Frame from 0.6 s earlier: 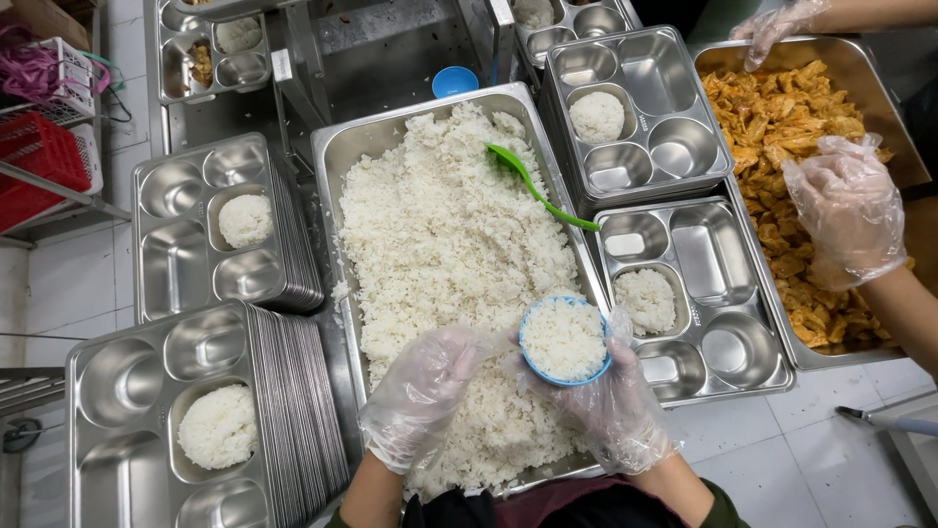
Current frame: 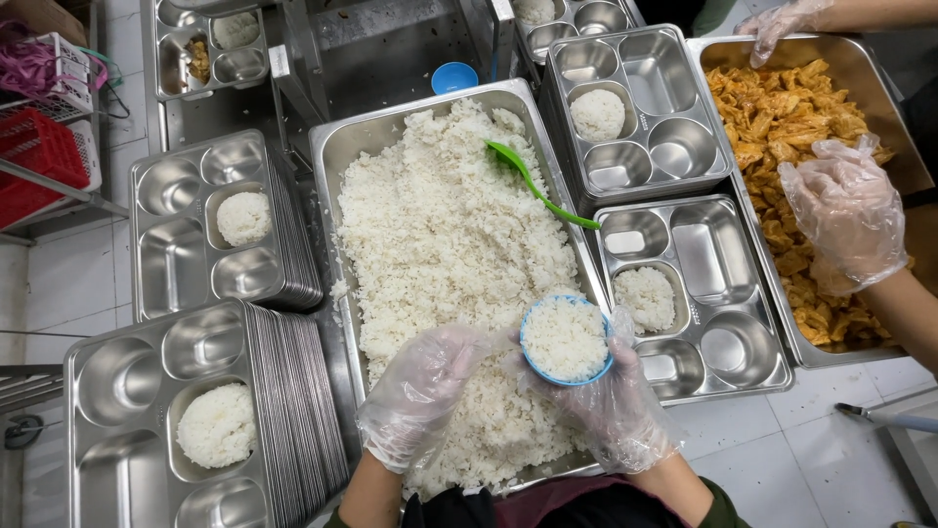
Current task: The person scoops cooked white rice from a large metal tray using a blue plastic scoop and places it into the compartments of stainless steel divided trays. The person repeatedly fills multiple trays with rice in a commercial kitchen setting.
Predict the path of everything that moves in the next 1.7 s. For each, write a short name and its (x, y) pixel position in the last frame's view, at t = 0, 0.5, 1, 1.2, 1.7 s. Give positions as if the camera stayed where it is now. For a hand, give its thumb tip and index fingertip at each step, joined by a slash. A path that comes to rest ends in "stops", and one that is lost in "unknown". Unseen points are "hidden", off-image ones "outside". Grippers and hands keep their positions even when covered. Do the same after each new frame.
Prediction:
blue plastic scoop bowl filled with rice: (566, 340) (575, 353) (581, 355) stops
left hand: (414, 362)/(455, 358) (438, 359)/(457, 348) (404, 384)/(448, 349) (409, 386)/(447, 342) (426, 366)/(451, 353)
right hand: (609, 338)/(551, 306) (626, 356)/(548, 317) (635, 357)/(548, 325) (641, 354)/(563, 320) (640, 355)/(566, 329)

